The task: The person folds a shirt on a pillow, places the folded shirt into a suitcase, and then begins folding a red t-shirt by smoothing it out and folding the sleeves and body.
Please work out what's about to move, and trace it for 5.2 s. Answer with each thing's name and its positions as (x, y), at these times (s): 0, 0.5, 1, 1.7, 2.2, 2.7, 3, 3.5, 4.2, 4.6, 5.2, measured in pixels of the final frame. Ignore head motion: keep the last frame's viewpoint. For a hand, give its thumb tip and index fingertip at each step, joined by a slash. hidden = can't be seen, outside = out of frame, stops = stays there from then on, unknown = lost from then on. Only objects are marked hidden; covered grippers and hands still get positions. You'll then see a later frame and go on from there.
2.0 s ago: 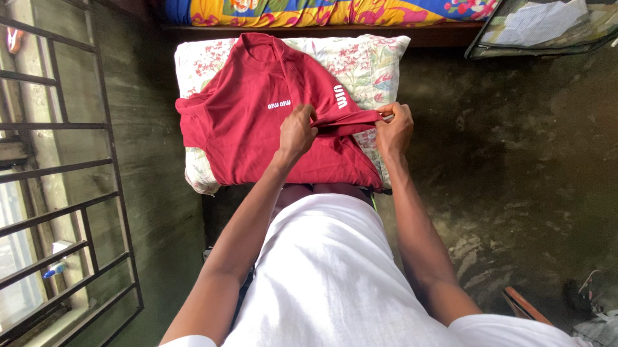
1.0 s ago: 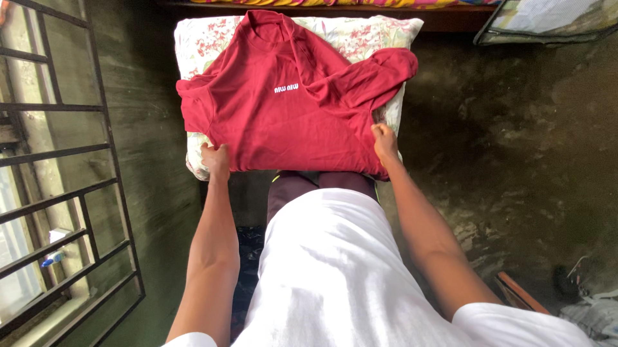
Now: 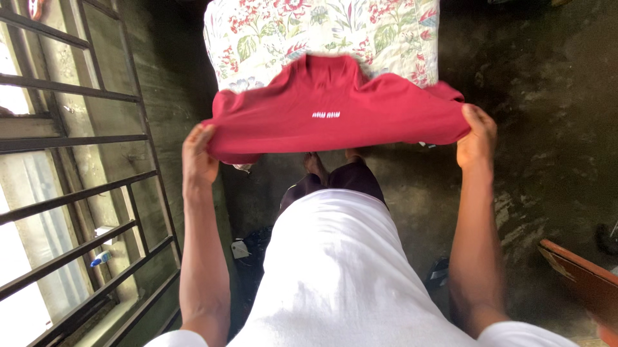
red t-shirt: (326, 120) (338, 120) (345, 96) (338, 18) (334, 92) (330, 86) (330, 92) (321, 89) (328, 82) (327, 76) (306, 93)
left hand: (210, 127)/(211, 129) (227, 105)/(229, 112) (196, 78)/(202, 76) outside (255, 152)/(246, 154) (267, 180)/(262, 184) (263, 186)/(258, 185) (312, 174)/(301, 164) (353, 156)/(345, 157) (375, 182)/(361, 176) (199, 140)/(210, 139)
right hand: (470, 107)/(463, 106) (476, 88)/(475, 87) (517, 46)/(509, 52) outside (450, 113)/(440, 111) (423, 136)/(423, 139) (412, 153)/(415, 154) (374, 160)/(383, 153) (393, 120)/(402, 101) (432, 45)/(425, 55) outside

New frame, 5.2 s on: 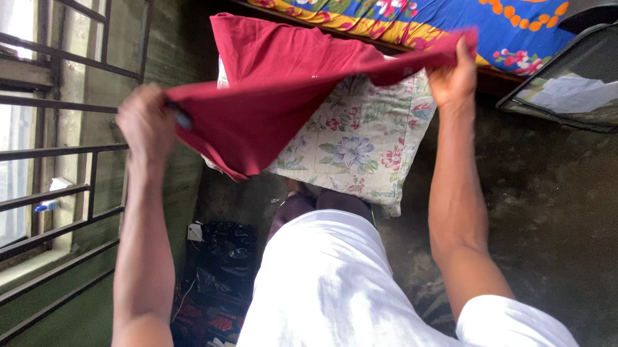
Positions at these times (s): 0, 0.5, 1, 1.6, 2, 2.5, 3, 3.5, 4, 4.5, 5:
red t-shirt: (275, 96) (221, 25) (215, 67) (226, 118) (228, 218) (248, 148) (300, 104) (294, 125) (298, 122) (294, 121) (303, 130)
left hand: (159, 97)/(169, 101) outside outside (81, 66)/(81, 62) (12, 157)/(38, 163) (87, 30)/(82, 21) (202, 4)/outside (207, 105)/(214, 105) (203, 102)/(200, 96) (206, 91)/(202, 85) (224, 77)/(229, 78)
right hand: (466, 40)/(456, 34) (510, 23)/(497, 26) (457, 124)/(475, 108) (355, 153)/(361, 146) (357, 261)/(368, 248) (439, 148)/(443, 155) (423, 65)/(433, 59) (378, 174)/(379, 170) (372, 154)/(380, 157) (380, 145)/(385, 141) (408, 126)/(406, 129)

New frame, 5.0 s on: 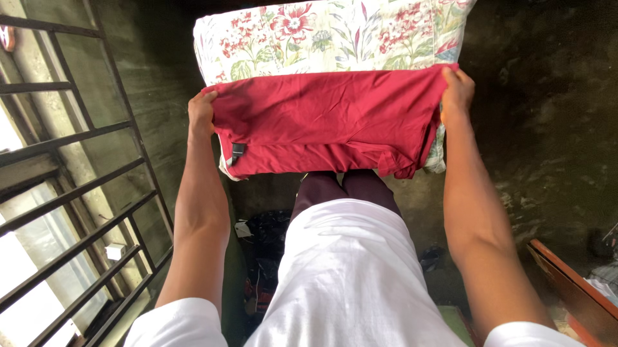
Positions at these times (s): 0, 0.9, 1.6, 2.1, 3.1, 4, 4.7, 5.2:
red t-shirt: (323, 118) (327, 124) (339, 222) (352, 181) (334, 112) (324, 109) (326, 97) (337, 88)
left hand: (215, 92)/(220, 91) (192, 95)/(199, 100) (158, 219)/(164, 220) (133, 135)/(139, 139) (236, 82)/(225, 82) (231, 123)/(227, 123) (208, 74)/(212, 77) (212, 38)/(214, 32)
right hand: (443, 70)/(440, 73) (469, 92)/(464, 91) (516, 225)/(509, 218) (579, 168)/(567, 161) (434, 83)/(451, 83) (393, 162)/(404, 162) (426, 89)/(434, 88) (464, 8)/(461, 8)

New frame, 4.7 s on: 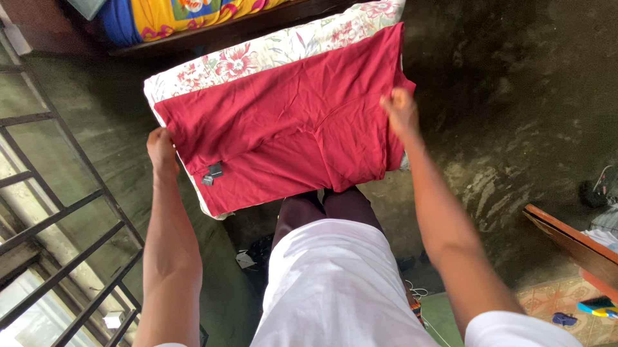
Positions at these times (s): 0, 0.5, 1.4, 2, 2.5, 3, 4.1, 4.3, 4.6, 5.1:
red t-shirt: (288, 125) (296, 116) (292, 120) (284, 123) (288, 129) (293, 133) (285, 126) (283, 124) (280, 112) (277, 115)
left hand: (169, 127)/(173, 129) (166, 92)/(167, 86) (188, 120)/(178, 123) (180, 141)/(174, 149) (185, 150)/(186, 150) (187, 163)/(179, 160) (341, 168)/(336, 167) (322, 149)/(321, 153) (272, 115)/(277, 120) (273, 112)/(271, 114)
right hand: (381, 99)/(390, 95) (398, 18)/(396, 17) (387, 70)/(398, 70) (373, 144)/(378, 147) (381, 156)/(384, 163) (374, 173)/(381, 169) (383, 156)/(376, 157) (352, 116)/(352, 126) (287, 88)/(290, 86) (354, 77)/(359, 65)

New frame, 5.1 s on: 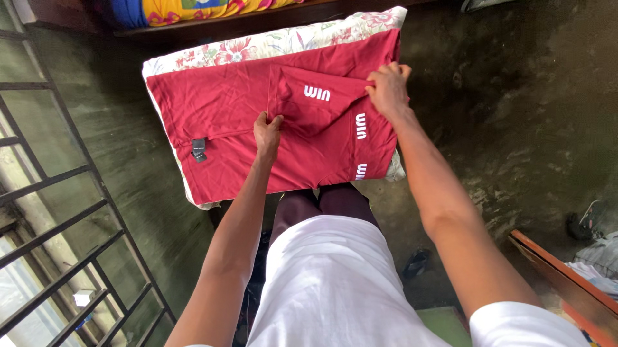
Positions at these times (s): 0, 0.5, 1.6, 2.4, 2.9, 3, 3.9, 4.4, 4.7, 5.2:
red t-shirt: (285, 120) (289, 120) (291, 137) (292, 141) (293, 147) (290, 146) (292, 145) (289, 144) (284, 147) (289, 128)
left hand: (281, 117)/(279, 119) (283, 111)/(277, 106) (272, 152)/(261, 127) (208, 207)/(201, 206) (203, 211)/(202, 206) (202, 211)/(201, 207) (199, 206)/(198, 204) (195, 208)/(197, 204) (186, 209)/(190, 208) (162, 153)/(166, 147)
right hand: (365, 91)/(370, 80) (379, 97)/(385, 85) (375, 153)/(401, 128) (388, 185)/(402, 181) (392, 191)/(407, 181) (388, 188)/(403, 179) (383, 190)/(381, 186) (381, 200)/(379, 201) (390, 207)/(384, 203) (413, 113)/(403, 104)

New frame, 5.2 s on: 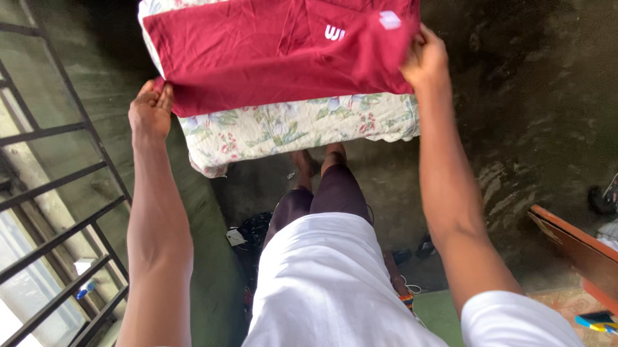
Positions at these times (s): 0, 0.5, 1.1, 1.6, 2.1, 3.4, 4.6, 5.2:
red t-shirt: (285, 56) (285, 50) (288, 46) (294, 44) (294, 45) (288, 47) (303, 45) (306, 38)
left hand: (149, 92)/(152, 86) (191, 111)/(172, 96) (195, 113)/(180, 108) (199, 104)/(184, 98) (197, 108)/(185, 103) (191, 114)/(187, 121) (179, 50)/(183, 54) (195, 61)/(182, 42)
right hand: (420, 27)/(408, 22) (393, 83)/(409, 71) (391, 80)/(406, 71) (399, 78)/(406, 78) (405, 77)/(412, 81) (408, 85)/(416, 88) outside outside

